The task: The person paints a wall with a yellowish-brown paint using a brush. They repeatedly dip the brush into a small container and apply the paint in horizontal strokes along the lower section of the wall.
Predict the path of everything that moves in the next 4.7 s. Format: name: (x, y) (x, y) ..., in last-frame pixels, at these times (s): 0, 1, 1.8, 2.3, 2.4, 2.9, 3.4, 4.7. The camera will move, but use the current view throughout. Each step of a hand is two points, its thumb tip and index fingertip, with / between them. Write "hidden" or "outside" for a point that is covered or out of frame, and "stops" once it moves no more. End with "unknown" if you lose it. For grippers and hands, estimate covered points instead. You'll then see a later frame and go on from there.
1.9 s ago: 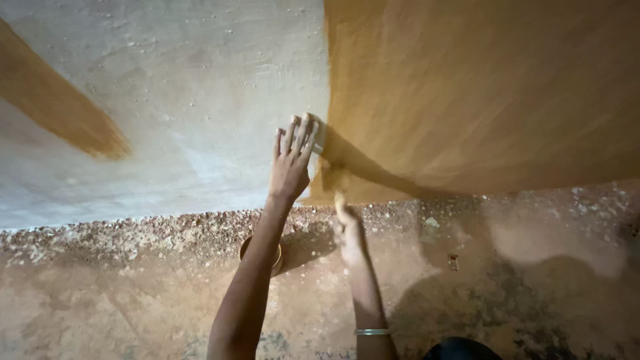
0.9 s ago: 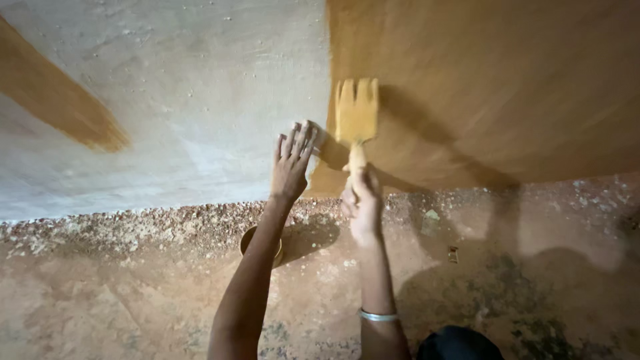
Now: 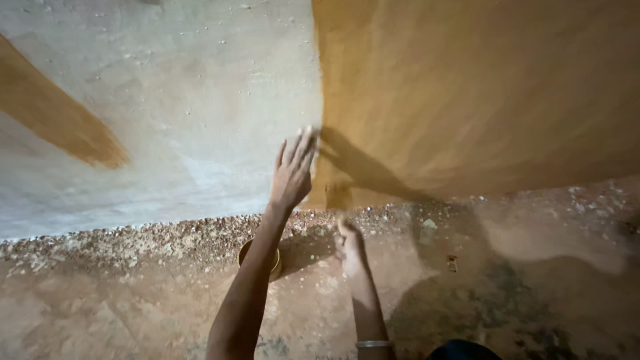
wide paint-covered brush: (341, 210) (340, 178) (340, 182) (353, 116) (338, 163) (388, 99) (368, 171) (370, 101)
left hand: (303, 161)/(314, 133) (286, 80)/(300, 33) (290, 64)/(293, 8) (286, 16)/outside (294, 17)/outside (289, 83)/(280, 20) (299, 87)/outside (307, 61)/outside
right hand: (341, 216)/(336, 227) (340, 182)/(339, 206) (343, 188)/(341, 203) (356, 150)/(344, 152) (337, 188)/(335, 192) (402, 152)/(381, 152) (368, 186)/(368, 197) (380, 142)/(364, 155)

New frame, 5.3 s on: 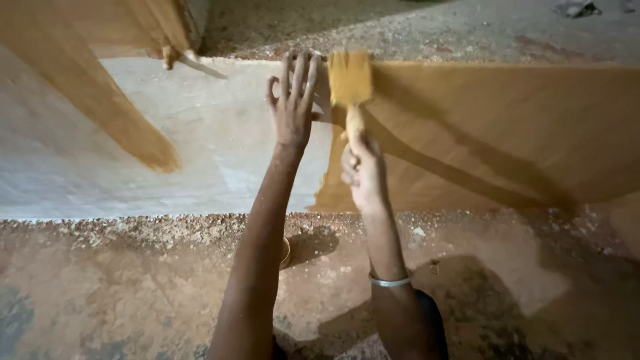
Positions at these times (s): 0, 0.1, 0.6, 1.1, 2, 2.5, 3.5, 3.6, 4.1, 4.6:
wide paint-covered brush: (353, 104) (350, 130) (394, 90) (357, 182) (384, 120) (360, 192) (381, 101) (369, 112) (364, 136) (356, 199)
left hand: (319, 115)/(313, 59) (317, 115)/(311, 56) (315, 113)/(313, 58) (309, 100)/(314, 59) (324, 129)/(314, 63) (325, 126)/(315, 61) (324, 131)/(317, 65) (323, 125)/(319, 64) (321, 124)/(318, 61) (297, 104)/(319, 63)
right hand: (354, 134)/(344, 144) (352, 161)/(345, 170) (397, 133)/(379, 139) (361, 191)/(354, 203) (393, 156)/(376, 160) (362, 204)/(357, 215) (382, 147)/(370, 148) (372, 152)/(361, 158) (371, 165)/(365, 176) (359, 207)/(355, 211)

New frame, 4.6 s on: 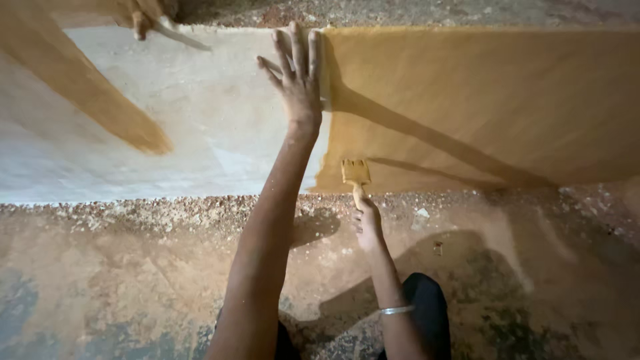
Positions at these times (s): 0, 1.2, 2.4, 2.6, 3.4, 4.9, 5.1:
wide paint-covered brush: (357, 183) (366, 113) (359, 122) (357, 94) (393, 103) (358, 134) (351, 178)
left hand: (291, 79)/(314, 30) (307, 97)/(312, 29) (303, 92)/(311, 33) (289, 85)/(312, 28) (314, 99)/(310, 35) (308, 94)/(311, 31) (318, 106)/(310, 37)
right hand: (359, 191)/(356, 195) (371, 146)/(361, 154) (365, 153)/(356, 164) (363, 135)/(350, 146) (397, 138)/(382, 147) (364, 155)/(352, 163) (351, 184)/(348, 199)

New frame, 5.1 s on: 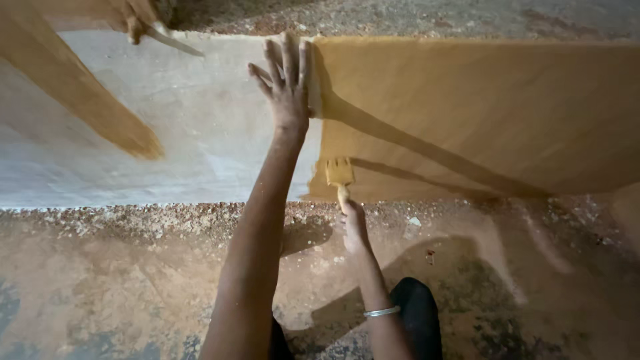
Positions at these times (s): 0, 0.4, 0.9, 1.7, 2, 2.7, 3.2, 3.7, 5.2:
wide paint-covered brush: (341, 184) (350, 100) (353, 138) (385, 117) (382, 136) (361, 135) (380, 91) (333, 166) (337, 191)
left hand: (309, 114)/(301, 47) (287, 90)/(302, 41) (304, 113)/(302, 49) (311, 109)/(300, 46) (309, 113)/(300, 47) (310, 113)/(298, 47) (282, 94)/(305, 49) (280, 89)/(306, 48) (302, 122)/(307, 60)
right hand: (341, 190)/(337, 205) (358, 141)/(343, 152) (359, 163)/(350, 156) (393, 154)/(379, 167) (387, 157)/(372, 173) (365, 160)/(355, 168) (386, 141)/(372, 153) (338, 179)/(332, 195) (339, 203)/(334, 208)

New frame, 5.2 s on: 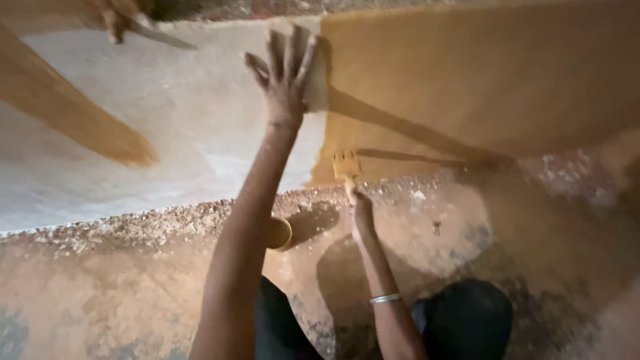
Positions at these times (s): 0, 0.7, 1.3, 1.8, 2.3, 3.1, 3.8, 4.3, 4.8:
wide paint-covered brush: (348, 176) (352, 168) (367, 154) (413, 73) (311, 206) (301, 241) (287, 244) (292, 242) (282, 246)
small round paint cup: (276, 233) (276, 233) (276, 233) (276, 233) (276, 233) (289, 239) (286, 241) (285, 243) (277, 245)
left hand: (306, 108)/(311, 40) (305, 107)/(312, 41) (305, 109)/(310, 42) (300, 103)/(310, 40) (288, 155)/(279, 134) (273, 241)/(273, 238) (273, 246)/(270, 241) (273, 250)/(270, 246) (261, 254)/(259, 251)
right hand: (352, 188)/(346, 193) (355, 181)/(353, 191) (371, 168)/(369, 186) (419, 122)/(400, 134) (323, 224)/(321, 227) (312, 242)/(310, 240) (289, 247)/(288, 242) (296, 248)/(296, 242) (285, 247)/(286, 248)

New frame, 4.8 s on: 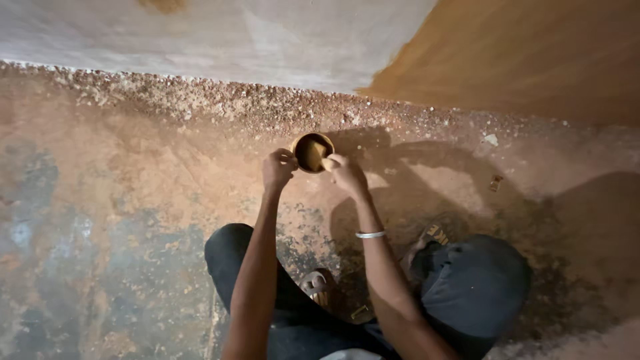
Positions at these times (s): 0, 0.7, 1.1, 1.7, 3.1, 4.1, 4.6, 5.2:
wide paint-covered brush: (321, 158) (329, 163) (333, 165) (313, 159) (310, 156) (315, 166) (322, 169) (307, 158)
left hand: (294, 160)/(293, 155) (286, 152)/(286, 150) stops
right hand: (325, 161)/(325, 162) (352, 167)/(345, 163) (355, 169)/(350, 166) (325, 179)/(316, 159) (329, 177)/(322, 159) (340, 177)/(339, 169) (339, 185)/(338, 175) (326, 180)/(327, 162)

